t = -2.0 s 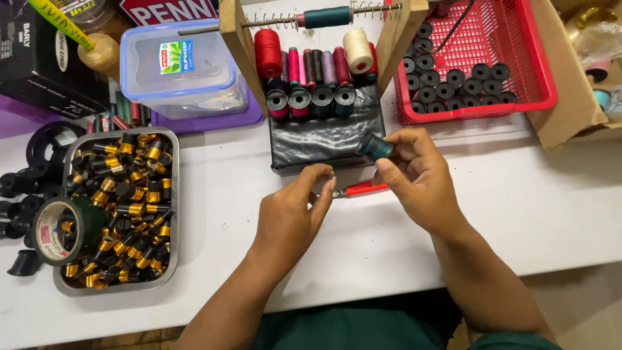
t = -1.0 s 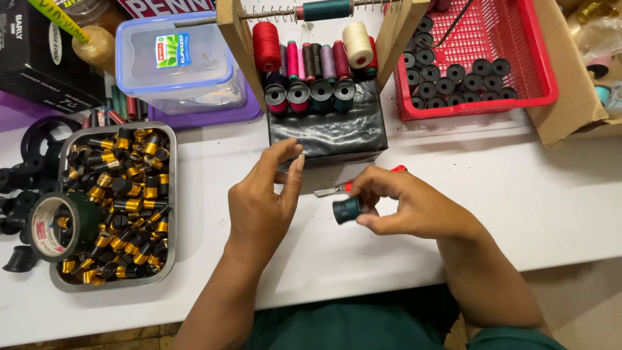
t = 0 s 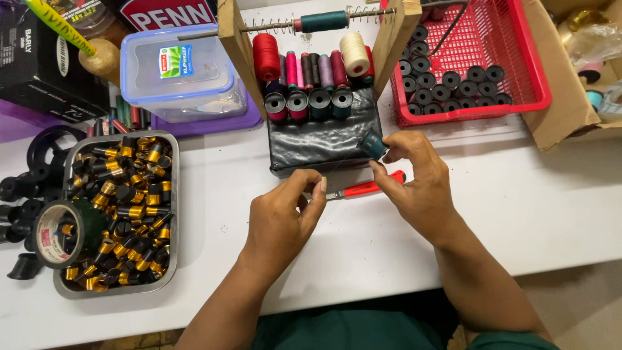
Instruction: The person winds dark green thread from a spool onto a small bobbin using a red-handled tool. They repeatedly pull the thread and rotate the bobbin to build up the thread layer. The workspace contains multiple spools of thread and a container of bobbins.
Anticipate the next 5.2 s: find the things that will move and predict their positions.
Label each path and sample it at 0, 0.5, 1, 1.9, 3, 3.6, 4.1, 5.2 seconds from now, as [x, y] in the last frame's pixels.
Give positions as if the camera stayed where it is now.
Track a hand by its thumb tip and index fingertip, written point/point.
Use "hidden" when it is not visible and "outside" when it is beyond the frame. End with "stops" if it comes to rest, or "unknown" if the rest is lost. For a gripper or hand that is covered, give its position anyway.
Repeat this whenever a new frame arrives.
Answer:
small black bobbin wound with dark green thread: [374, 146] [377, 144] [380, 143] [344, 223] [370, 151] [359, 168] [350, 182] [349, 178]
left hand: [322, 183]/[323, 185] [325, 184]/[324, 183] [321, 189]/[322, 179] [296, 166]/[304, 151] [325, 186]/[326, 185] [337, 191]/[334, 173] [345, 196]/[343, 167] [337, 193]/[338, 162]
right hand: [376, 162]/[386, 141] [377, 159]/[389, 140] [378, 158]/[394, 138] [357, 228]/[346, 211] [370, 169]/[382, 147] [375, 167]/[369, 157] [363, 192]/[358, 156] [357, 186]/[343, 167]

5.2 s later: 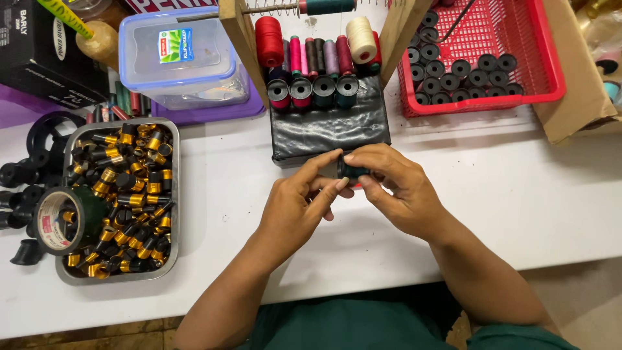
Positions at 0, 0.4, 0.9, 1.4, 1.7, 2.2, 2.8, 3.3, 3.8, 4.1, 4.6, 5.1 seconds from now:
small black bobbin wound with dark green thread: [354, 168] [360, 165] [360, 156] [368, 156] [366, 156] [371, 155] [368, 153] [369, 154] stops
left hand: [342, 183]/[343, 152] [344, 189]/[344, 150] [347, 193]/[348, 149] [350, 194]/[356, 156] stops
right hand: [363, 177]/[348, 157] [358, 176]/[353, 154] [363, 166]/[356, 142] [360, 169]/[360, 143] [364, 168]/[360, 140] [362, 169]/[362, 140] [368, 164]/[365, 138] [370, 166]/[366, 137] [362, 169]/[361, 141] stops

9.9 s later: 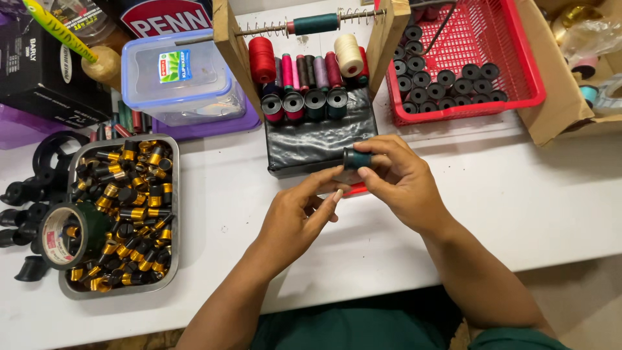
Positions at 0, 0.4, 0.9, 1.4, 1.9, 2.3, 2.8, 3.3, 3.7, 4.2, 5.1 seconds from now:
small black bobbin wound with dark green thread: [358, 159] [365, 151] [368, 152] [366, 151] [367, 149] [369, 153] [363, 155] [360, 168] [341, 221] [365, 153] [381, 143]
left hand: [336, 197]/[344, 168] [337, 196]/[345, 190] [340, 197]/[348, 189] [337, 193]/[343, 185] [338, 194]/[344, 183] [340, 196]/[345, 185] [335, 193]/[340, 178] [329, 188]/[336, 173] [287, 162]/[288, 146] [308, 178]/[311, 176] [321, 184]/[322, 179]
right hand: [363, 170]/[357, 146] [367, 165]/[366, 139] [366, 165]/[366, 137] [369, 164]/[365, 137] [372, 159]/[364, 138] [368, 160]/[364, 140] [366, 168]/[363, 139] [369, 176]/[364, 157] [349, 226]/[339, 208] [362, 166]/[372, 146] [377, 159]/[393, 136]

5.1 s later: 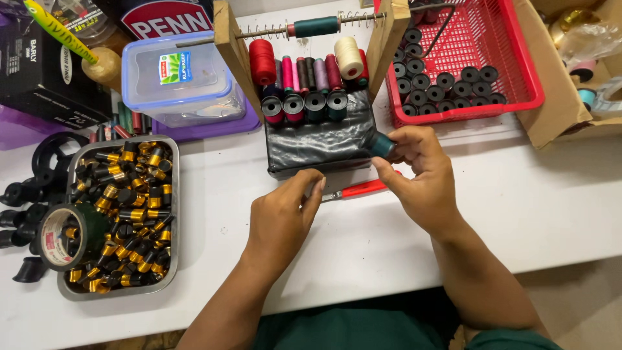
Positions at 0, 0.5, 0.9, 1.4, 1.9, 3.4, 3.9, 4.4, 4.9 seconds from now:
small black bobbin wound with dark green thread: [380, 145] [370, 154] [365, 171] [340, 213] [366, 151] [367, 156] [363, 174] [339, 213] [353, 166]
left hand: [320, 185]/[321, 180] [314, 184]/[322, 165] [319, 189]/[326, 163] [288, 167]/[292, 151] [312, 182]/[313, 180] [321, 185]/[321, 157] [316, 184]/[323, 157] [293, 170]/[293, 151] [306, 182]/[307, 178]
right hand: [376, 161]/[392, 138] [376, 168]/[383, 145] [374, 180]/[373, 158] [349, 221]/[341, 203] [368, 165]/[375, 146] [378, 165]/[380, 147] [378, 176]/[372, 163] [348, 221]/[344, 202] [357, 179]/[358, 159]

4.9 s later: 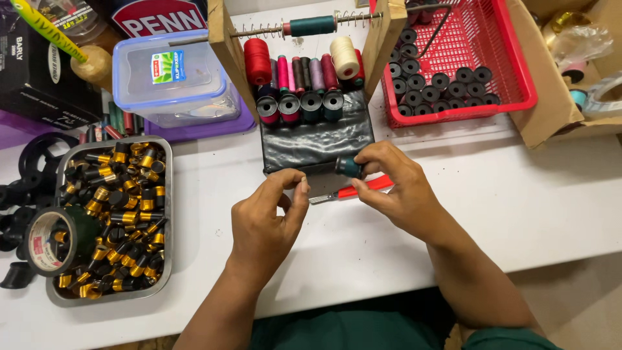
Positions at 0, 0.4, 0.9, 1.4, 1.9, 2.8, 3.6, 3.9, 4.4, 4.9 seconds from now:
small black bobbin wound with dark green thread: [350, 167] [361, 156] [364, 148] [370, 146] [378, 142] [368, 151] [359, 168] [358, 174] [334, 230] [351, 164]
left hand: [303, 185]/[303, 180] [313, 190]/[313, 185] [320, 190]/[321, 186] [326, 190]/[326, 173] [322, 195]/[326, 180] [322, 195]/[326, 179] [320, 192]/[324, 172] [319, 189]/[325, 168] [286, 171]/[288, 151] [301, 187]/[302, 185]
right hand: [354, 181]/[355, 161] [362, 169]/[367, 150] [366, 163]/[374, 145] [369, 161]/[376, 139] [377, 159]/[388, 135] [375, 161]/[377, 143] [374, 161]/[360, 161] [376, 166]/[358, 167] [344, 238]/[333, 219] [353, 182]/[359, 158]

